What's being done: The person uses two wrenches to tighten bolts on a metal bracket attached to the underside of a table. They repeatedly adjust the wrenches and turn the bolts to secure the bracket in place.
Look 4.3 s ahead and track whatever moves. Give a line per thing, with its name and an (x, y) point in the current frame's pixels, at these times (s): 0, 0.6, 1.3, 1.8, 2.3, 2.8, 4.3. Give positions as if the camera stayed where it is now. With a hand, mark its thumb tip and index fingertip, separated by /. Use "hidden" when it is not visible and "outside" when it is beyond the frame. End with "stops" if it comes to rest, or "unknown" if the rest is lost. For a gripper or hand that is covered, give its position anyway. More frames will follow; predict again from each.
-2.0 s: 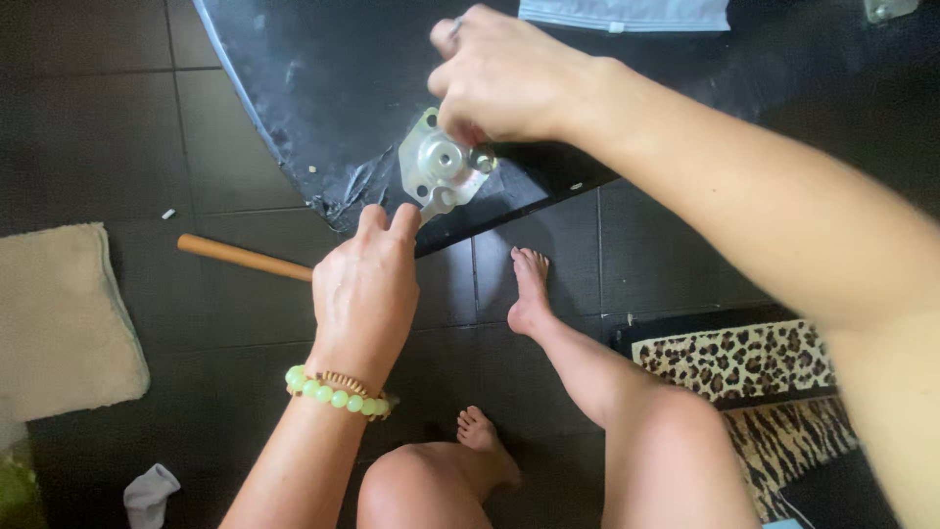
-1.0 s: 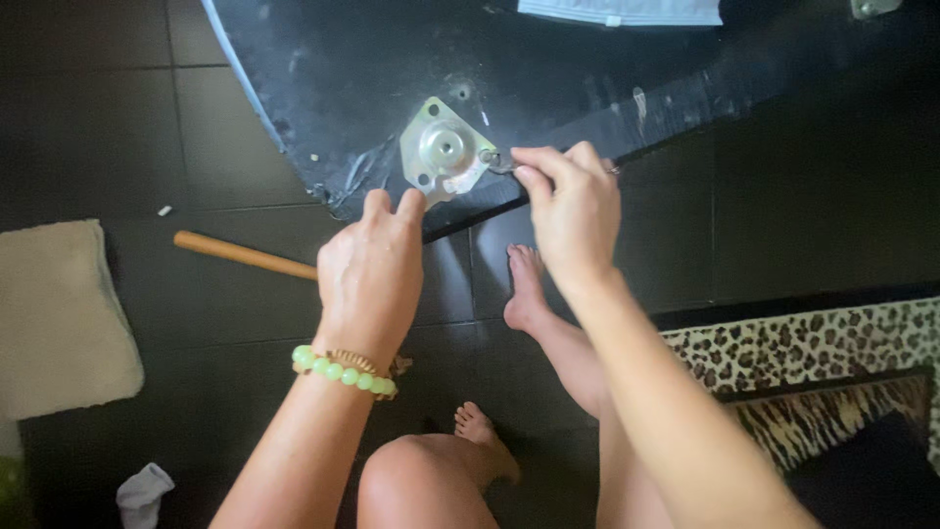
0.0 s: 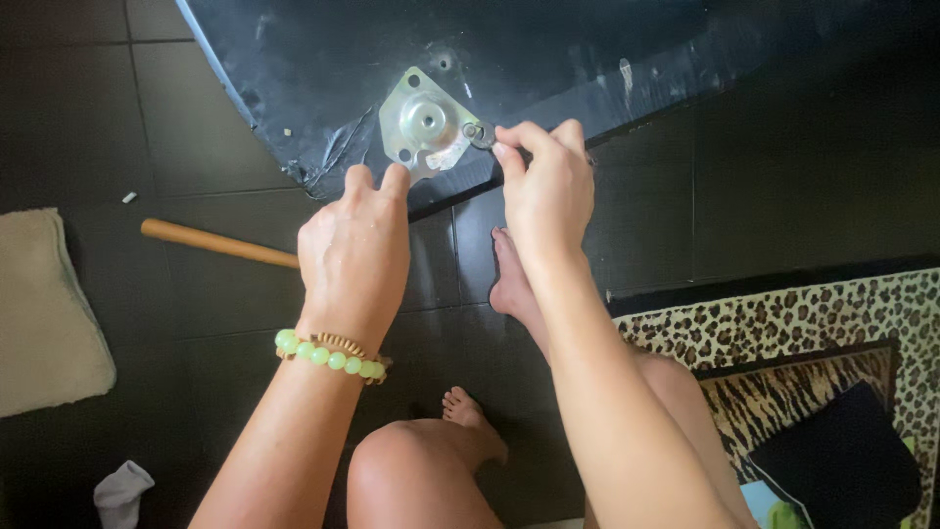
silver metal bracket: (427, 122) (409, 138) (426, 163) (411, 150) (410, 148) (416, 150) (411, 155)
flat steel open-end wrench: (417, 172) (432, 167) hidden hidden hidden (438, 160) hidden
shiny chrome open-end wrench: (489, 141) (468, 131) (476, 132) (482, 133) (465, 136) (471, 123) hidden
small hex bolt: (473, 132) (456, 140) (449, 135) (442, 131) (446, 128) (452, 131) hidden
left hand: (384, 215)/(391, 190) (395, 204)/(405, 182) (403, 202)/(409, 176) (407, 199)/(403, 180) (405, 198)/(401, 175) (406, 203)/(405, 177) (399, 198)/(396, 180)
right hand: (500, 149)/(503, 137) (484, 113)/(479, 120) (439, 128)/(432, 123) (500, 142)/(497, 125) (481, 148)/(472, 135) (491, 118)/(480, 124) (431, 114)/(429, 107)

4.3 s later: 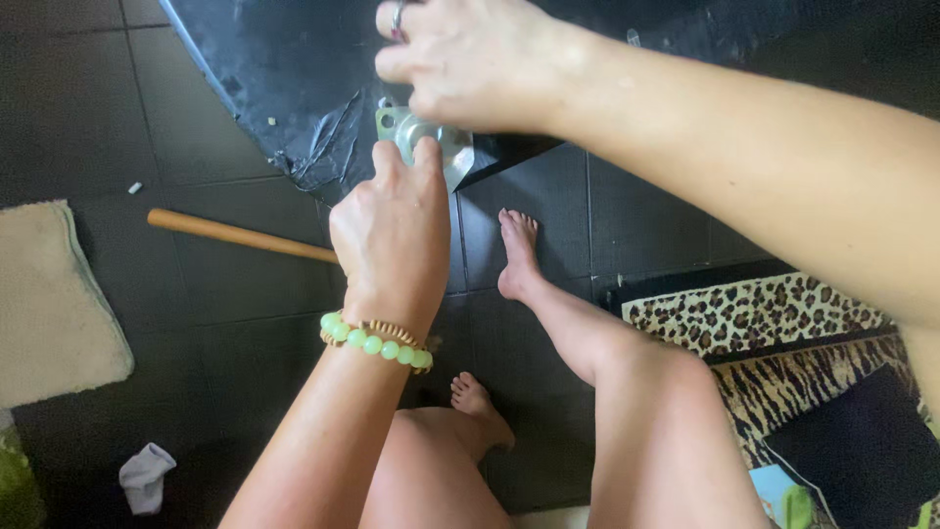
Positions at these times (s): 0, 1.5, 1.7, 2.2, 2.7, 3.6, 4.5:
silver metal bracket: (429, 143) (448, 153) (440, 147) (445, 156) (458, 160) (500, 151) (517, 143)
flat steel open-end wrench: hidden (462, 156) (456, 141) (443, 150) (420, 146) (456, 167) (462, 178)
shiny chrome open-end wrench: hidden (501, 127) (492, 110) (468, 85) (522, 157) (502, 117) (471, 43)
small hex bolt: hidden (474, 133) (466, 123) (464, 116) (481, 121) stops
left hand: (418, 187)/(415, 169) (427, 189)/(429, 164) (423, 188)/(423, 165) (411, 195)/(416, 170) (396, 186)/(392, 176) (420, 214)/(424, 196) (435, 226)/(435, 210)
right hand: (450, 99)/(448, 91) (532, 121)/(508, 121) (515, 98)/(498, 99) (479, 56)/(462, 54) (539, 176)/(531, 149) (519, 127)/(512, 117) (515, 62)/(517, 46)

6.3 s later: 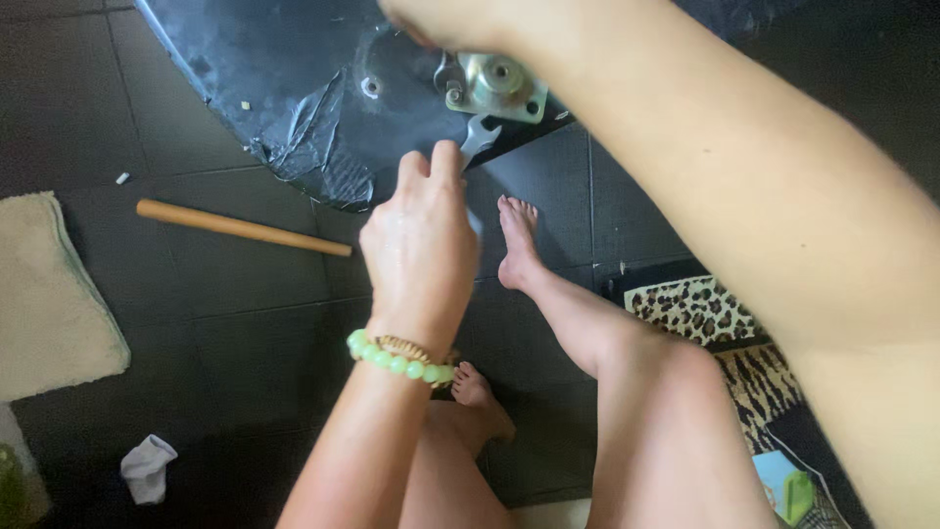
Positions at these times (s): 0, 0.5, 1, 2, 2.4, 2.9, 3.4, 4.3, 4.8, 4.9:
silver metal bracket: hidden (489, 63) (489, 63) (465, 40) (432, 46) (389, 70) (431, 86) stops
flat steel open-end wrench: (473, 144) (402, 102) (427, 137) (422, 128) (426, 127) (416, 126) (394, 113) stops
shiny chrome open-end wrench: hidden (533, 112) (491, 133) (496, 97) (479, 78) (433, 57) (449, 81) (484, 136) (507, 128) (512, 119)
small hex bolt: hidden (467, 110) (469, 115) (462, 100) (455, 101) (443, 92) (478, 95) (474, 107) (480, 103) (481, 98)
left hand: (448, 198)/(445, 171) (387, 146)/(378, 130) (399, 172)/(402, 158) (400, 162)/(397, 145) (401, 161)/(398, 144) (393, 164)/(392, 149) (374, 157)/(376, 134) (357, 169)/(358, 147) (367, 168)/(366, 145) (366, 168)/(365, 146)

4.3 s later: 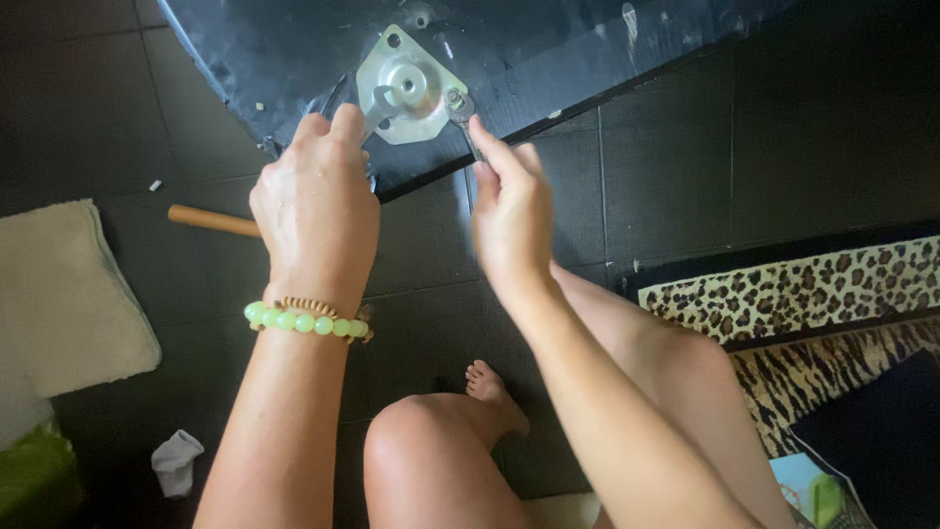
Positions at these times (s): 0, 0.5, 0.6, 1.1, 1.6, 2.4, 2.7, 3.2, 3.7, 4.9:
shiny chrome open-end wrench: (468, 129) (491, 122) (495, 114) (477, 71) (468, 95) (453, 133) (471, 125) (496, 94) (459, 68) (458, 128)
right hand: (479, 167)/(473, 122) (511, 139)/(491, 99) (517, 129)/(491, 91) (514, 47)/(478, 51) unknown

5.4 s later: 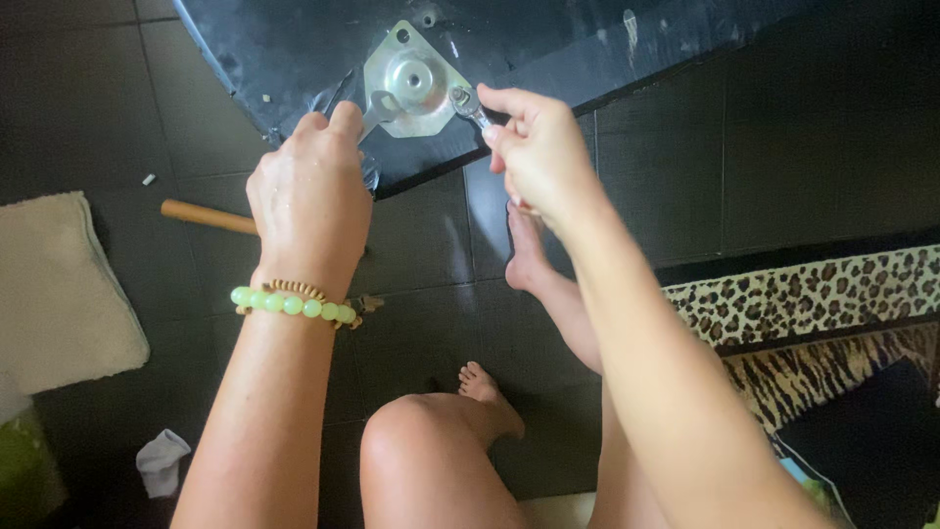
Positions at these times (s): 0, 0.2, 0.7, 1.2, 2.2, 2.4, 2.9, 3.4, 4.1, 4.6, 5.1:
flat steel open-end wrench: (372, 118) (374, 118) (377, 118) (378, 96) (367, 121) (367, 123) (370, 127) (366, 127) (369, 120) (367, 122) (362, 126)
shiny chrome open-end wrench: (480, 121) (488, 114) (485, 86) (457, 70) (477, 119) (481, 112) (456, 84) (491, 123) (457, 139) (480, 109) (464, 126)
right hand: (488, 130)/(480, 89) (498, 122)/(482, 88) (492, 79)/(466, 66) (453, 94)/(452, 81) (485, 141)/(478, 105) (490, 120)/(476, 90) (482, 58)/(469, 66) (500, 145)/(492, 114) (456, 159)/(462, 114) (497, 111)/(471, 85) (458, 72)/(446, 61)

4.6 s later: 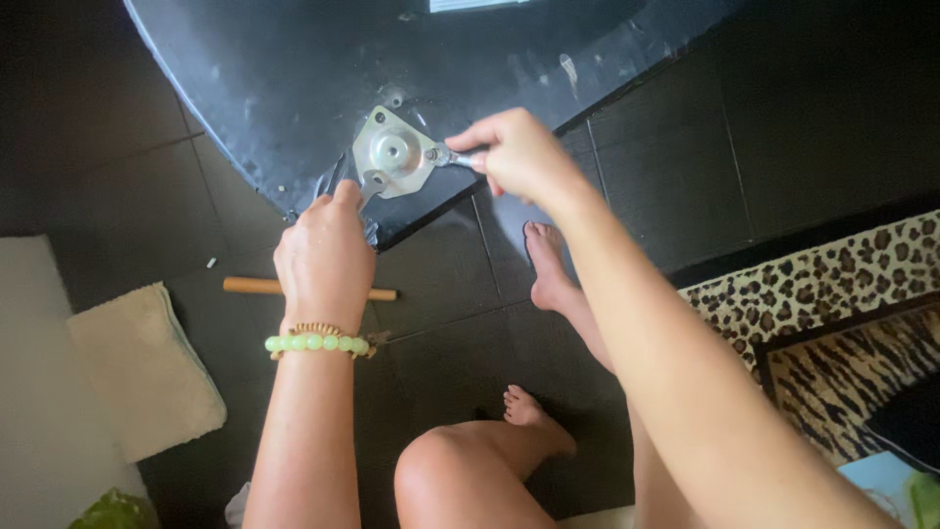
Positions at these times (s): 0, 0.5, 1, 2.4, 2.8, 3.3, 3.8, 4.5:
flat steel open-end wrench: (367, 190) (364, 193) (366, 189) (403, 182) (393, 174) (407, 171) (418, 168) (406, 178)
shiny chrome open-end wrench: (461, 159) (451, 175) (440, 191) (470, 163) (453, 153) (443, 149) (460, 167) (440, 164)
left hand: (350, 218)/(353, 203) (338, 223)/(348, 205) (345, 218)/(349, 202) (387, 209)/(383, 192) (380, 206)/(378, 191) (385, 205)/(386, 192) (411, 207)/(405, 193) (386, 211)/(386, 196)
right hand: (475, 159)/(451, 140) (436, 134)/(425, 127) (438, 214)/(445, 174) (482, 173)/(473, 148) (463, 167)/(455, 144) (452, 155)/(445, 135) (472, 182)/(465, 156) (449, 168)/(442, 149)

